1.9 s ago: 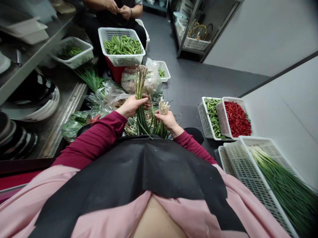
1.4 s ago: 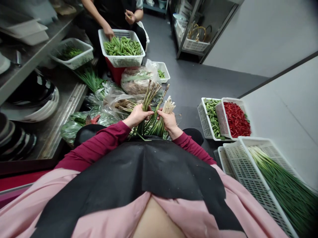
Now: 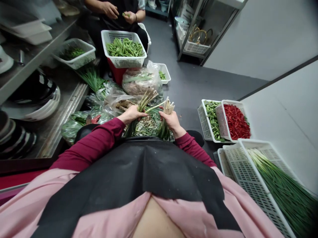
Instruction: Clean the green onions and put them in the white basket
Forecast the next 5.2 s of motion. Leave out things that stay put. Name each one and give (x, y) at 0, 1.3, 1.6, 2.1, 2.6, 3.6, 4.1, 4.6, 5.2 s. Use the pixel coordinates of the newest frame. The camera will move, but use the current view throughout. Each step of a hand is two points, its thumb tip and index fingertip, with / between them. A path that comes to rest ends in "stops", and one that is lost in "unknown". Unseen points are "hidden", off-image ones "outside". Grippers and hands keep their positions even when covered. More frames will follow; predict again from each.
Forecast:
bunch of unpeeled green onions: (139, 110) (146, 112) (145, 113) (145, 113) (128, 114) (136, 116) (127, 111) (144, 113) (145, 112)
bunch of peeled green onions: (165, 124) (161, 124) (161, 125) (162, 125) (177, 121) (171, 120) (165, 125) (165, 121) (161, 124)
left hand: (149, 116)/(145, 113) (157, 116)/(153, 116) (154, 117)/(151, 117) (154, 119)/(151, 118) (136, 121)/(134, 120) (146, 124)/(142, 123) (138, 116)/(133, 115) (153, 117)/(155, 115) (153, 116)/(153, 112)
right hand: (158, 112)/(158, 109) (155, 114)/(157, 113) (156, 115)/(158, 115) (154, 115)/(156, 116) (177, 105)/(178, 107) (167, 105)/(168, 107) (157, 115)/(161, 116) (164, 107)/(165, 108) (155, 113)/(156, 112)

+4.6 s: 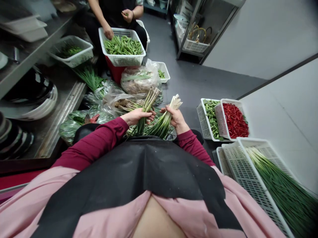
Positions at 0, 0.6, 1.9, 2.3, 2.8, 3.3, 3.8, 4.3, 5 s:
bunch of unpeeled green onions: (144, 112) (145, 111) (145, 111) (134, 107) (148, 113) (142, 110) (146, 112) (142, 111) (134, 110)
bunch of peeled green onions: (165, 120) (161, 123) (163, 121) (167, 120) (159, 123) (162, 122) (161, 122) (164, 123) (165, 123)
left hand: (153, 116)/(155, 114) (153, 115)/(153, 112) (154, 112)/(153, 111) (139, 111)/(145, 103) (152, 119)/(158, 113) (151, 107)/(149, 107) (157, 117)/(153, 115) (152, 115)/(149, 115) (145, 113)/(141, 113)
right hand: (165, 107)/(165, 107) (155, 112)/(156, 111) (164, 105)/(164, 106) (170, 105)/(170, 105) (151, 111)/(152, 109) (161, 107)/(162, 108) (159, 106)/(160, 107) (163, 109)/(164, 109) (161, 109)/(161, 108)

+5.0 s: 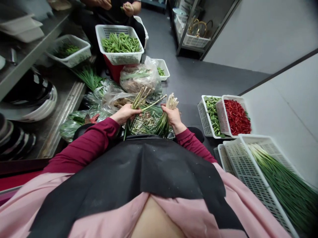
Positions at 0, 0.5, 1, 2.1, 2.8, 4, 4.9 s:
bunch of unpeeled green onions: (133, 109) (141, 112) (142, 112) (141, 112) (122, 109) (145, 112) (143, 113)
bunch of peeled green onions: (164, 121) (159, 122) (159, 122) (162, 122) (168, 123) (157, 123) (159, 124)
left hand: (144, 112)/(140, 112) (153, 115)/(150, 115) (154, 115)/(149, 116) (152, 116)/(148, 117) (133, 114)/(131, 111) (151, 102)/(155, 107) (156, 112)/(153, 111)
right hand: (160, 107)/(160, 106) (155, 109)/(156, 109) (157, 109)/(158, 108) (159, 109)/(160, 109) (164, 109)/(166, 111) (147, 114)/(149, 111) (155, 112)/(155, 111)

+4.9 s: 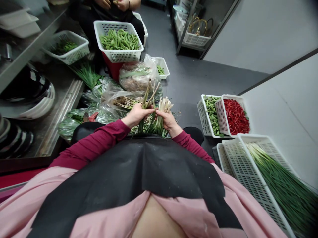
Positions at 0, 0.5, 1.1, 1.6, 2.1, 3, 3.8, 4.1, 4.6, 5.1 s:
bunch of unpeeled green onions: (144, 111) (144, 110) (138, 110) (139, 112) (129, 109) (136, 107) (114, 101) (119, 102) (127, 108) (112, 105)
bunch of peeled green onions: (160, 122) (159, 122) (165, 120) (164, 121) (172, 121) (159, 124) (174, 121) (166, 124) (169, 121) (169, 122)
left hand: (156, 110)/(153, 109) (156, 109)/(153, 109) (149, 112)/(146, 112) (150, 117)/(148, 116) (138, 114)/(136, 113) (145, 114)/(144, 113) (129, 108)/(127, 105) (132, 108)/(130, 106) (140, 112)/(135, 112) (126, 107)/(121, 106)
right hand: (156, 111)/(155, 110) (154, 111)/(155, 111) (161, 109)/(161, 106) (161, 108)/(162, 108) (168, 109)/(169, 106) (150, 115)/(151, 115) (168, 105)/(170, 107) (159, 111)/(162, 113) (165, 106)/(166, 107) (164, 107)/(164, 108)

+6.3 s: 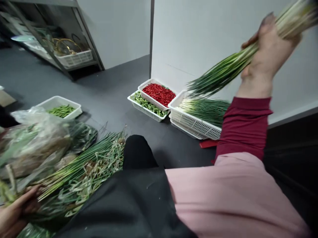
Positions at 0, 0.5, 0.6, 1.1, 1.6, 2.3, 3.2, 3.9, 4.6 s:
bunch of unpeeled green onions: hidden hidden hidden (84, 145) (38, 196) (7, 218) outside outside (28, 206)
bunch of peeled green onions: (243, 59) (210, 105) (209, 105) (199, 104) hidden hidden hidden hidden hidden
right hand: (273, 23)/(248, 37) (185, 103)/(186, 101) (181, 108)/(184, 106) (154, 103)/(154, 101) (46, 176)/(55, 172) (19, 206)/(39, 193) (14, 190)/(24, 191) (23, 191)/(43, 183) (20, 193)/(39, 189)

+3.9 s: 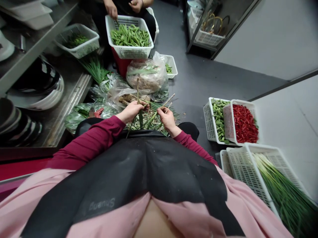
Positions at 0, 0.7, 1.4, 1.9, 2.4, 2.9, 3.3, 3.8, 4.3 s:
bunch of unpeeled green onions: (140, 109) (148, 114) (129, 111) (141, 111) (148, 113) (142, 113) (129, 107) (145, 114) (138, 116)
few peeled green onions: (161, 110) (163, 111) (186, 107) (164, 110) (158, 115) (167, 119) (184, 112) (171, 116) hidden
left hand: (144, 109)/(147, 106) (155, 115)/(153, 115) (138, 112)/(135, 113) (149, 112)/(149, 113) (154, 101)/(159, 111) (149, 114)/(146, 114) (135, 109)/(134, 109) (147, 118)/(147, 118) (142, 118)/(142, 118)
right hand: (157, 108)/(158, 111) (156, 108)/(155, 112) (187, 101)/(186, 104) (163, 100)/(162, 109) (148, 113)/(150, 113) (160, 109)/(162, 112) (179, 103)/(180, 106) (169, 103)/(166, 109) unknown

